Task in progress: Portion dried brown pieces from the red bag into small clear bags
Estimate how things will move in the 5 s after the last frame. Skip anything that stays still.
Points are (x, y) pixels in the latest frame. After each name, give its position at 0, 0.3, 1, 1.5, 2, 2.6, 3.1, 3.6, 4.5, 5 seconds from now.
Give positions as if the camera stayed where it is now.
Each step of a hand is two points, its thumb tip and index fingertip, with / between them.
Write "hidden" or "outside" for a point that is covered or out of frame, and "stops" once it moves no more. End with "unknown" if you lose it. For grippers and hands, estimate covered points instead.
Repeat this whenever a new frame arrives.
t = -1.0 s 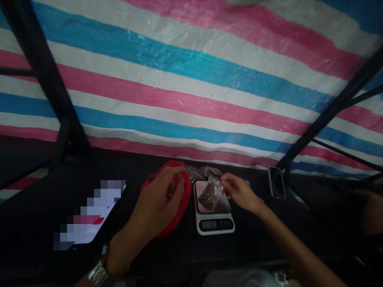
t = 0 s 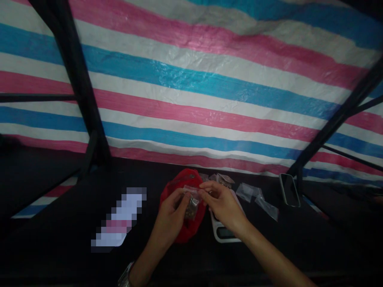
small clear zip bag of brown pieces: (192, 203) (194, 202) (209, 201) (210, 200) (227, 185) (229, 178) (229, 179) hidden hidden hidden
small clear zip bag: (246, 191) (246, 191) (246, 191) (246, 191) (246, 191) (246, 191) (247, 187) (192, 201) (154, 223) (150, 215)
red plastic bag: (183, 201) (183, 201) (183, 201) (183, 201) (183, 201) (183, 201) (183, 201) (183, 201) (176, 215) (177, 213)
left hand: (193, 191)/(193, 196) (195, 189)/(197, 192) (207, 189)/(209, 193) (207, 189)/(209, 194) (202, 190)/(208, 187) (185, 184)/(190, 184) (195, 188)/(197, 185) (203, 202)/(203, 187) (173, 220)/(172, 224) (170, 208)/(165, 216)
right hand: (196, 190)/(197, 189) (197, 189)/(198, 191) (208, 188)/(208, 191) (207, 191)/(210, 197) (230, 170)/(230, 175) (233, 168)/(230, 176) (249, 189)/(247, 192) (209, 194)/(215, 197) (195, 210)/(186, 211) (182, 204)/(182, 201)

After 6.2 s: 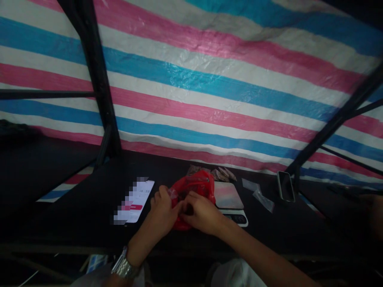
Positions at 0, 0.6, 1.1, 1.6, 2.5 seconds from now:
small clear zip bag: (172, 195) (166, 189) (171, 192) (176, 195) (166, 190)
red plastic bag: (192, 197) (189, 201) (189, 199) (193, 206) (187, 204)
left hand: (178, 200)/(171, 194) (167, 193)/(166, 183) unknown
right hand: (183, 217)/(184, 213) (194, 201)/(195, 196) (195, 202)/(197, 198) (193, 207)/(190, 199) (190, 210)/(184, 197)

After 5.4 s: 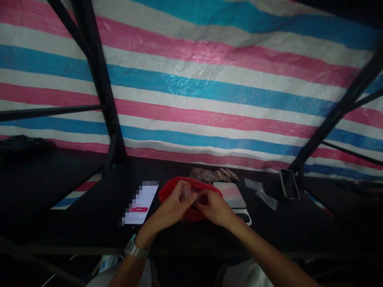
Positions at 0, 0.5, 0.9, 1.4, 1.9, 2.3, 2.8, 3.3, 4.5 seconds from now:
small clear zip bag: (186, 193) (191, 192) (193, 194) (187, 190) (185, 190) (176, 188) (177, 196) (173, 198) (183, 198)
small clear plastic scoop cup: hidden (201, 190) (199, 190) (192, 186) (192, 186) (197, 178) (197, 194) (196, 199) (189, 192)
left hand: (196, 194)/(193, 190) (196, 194)/(195, 190) (198, 199)/(197, 186) (194, 192)/(196, 181) (195, 193)/(197, 183) (184, 185)/(185, 182) (187, 190)/(186, 201) (182, 184)/(183, 192) (193, 196)/(191, 195)

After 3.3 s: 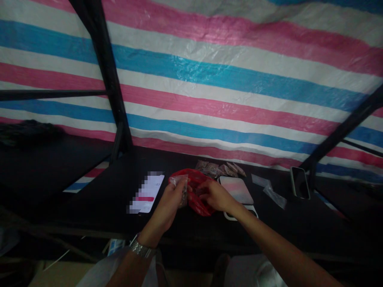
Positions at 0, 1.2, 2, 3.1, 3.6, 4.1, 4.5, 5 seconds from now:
small clear zip bag: (180, 190) (189, 190) (184, 188) (185, 195) (174, 189) (176, 187) (183, 189) (185, 189)
small clear plastic scoop cup: (202, 192) (196, 184) (196, 175) (200, 191) (196, 193) (195, 193) (195, 184) (190, 183)
left hand: (190, 176)/(190, 184) (200, 189)/(197, 188) (196, 187)/(194, 185) (195, 198)/(192, 191) (187, 193)/(183, 184) (187, 188)/(183, 181) (192, 189)/(191, 185) (193, 188)/(191, 184)
right hand: (202, 198)/(195, 196) (205, 188)/(194, 184) (201, 179)/(194, 172) (208, 195)/(201, 188) (202, 194)/(192, 191) (197, 200)/(194, 193) (195, 189)/(191, 183) (191, 184)/(184, 184)

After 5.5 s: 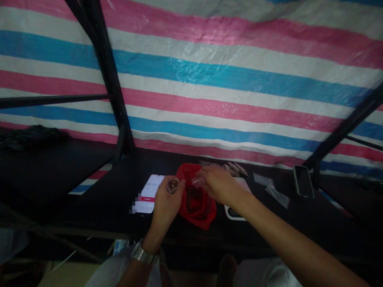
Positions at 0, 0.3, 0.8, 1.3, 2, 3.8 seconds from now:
small clear zip bag: (173, 187) (178, 201) (170, 193) (171, 191) (189, 193) (235, 190)
small clear plastic scoop cup: (197, 182) (195, 188) (194, 192) (196, 192) (193, 187) hidden
left hand: (184, 181)/(179, 185) (188, 199)/(182, 201) (181, 193)/(177, 192) (183, 190)/(179, 189) (191, 194)/(193, 191) unknown
right hand: (202, 183)/(194, 180) (201, 189)/(195, 187) (200, 195)/(193, 190) (199, 197)/(194, 191) (196, 192)/(189, 188) (244, 178)/(245, 179)

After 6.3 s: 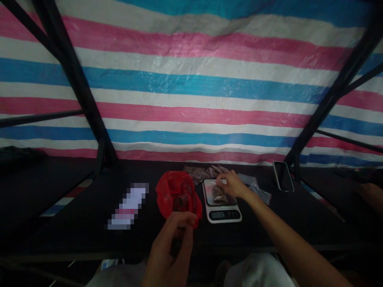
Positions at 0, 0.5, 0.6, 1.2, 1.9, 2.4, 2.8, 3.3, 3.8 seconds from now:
small clear zip bag: (218, 192) (169, 195) (156, 195) (171, 198) (179, 189) (171, 188) (209, 183) (214, 192) (214, 192)
right hand: (218, 181)/(216, 182) (170, 189)/(163, 189) (174, 187)/(167, 184) (183, 195)/(177, 188) (184, 187)/(167, 186) (179, 195)/(170, 186) (215, 176)/(214, 179) (240, 178)/(237, 179) (248, 183)/(244, 185)

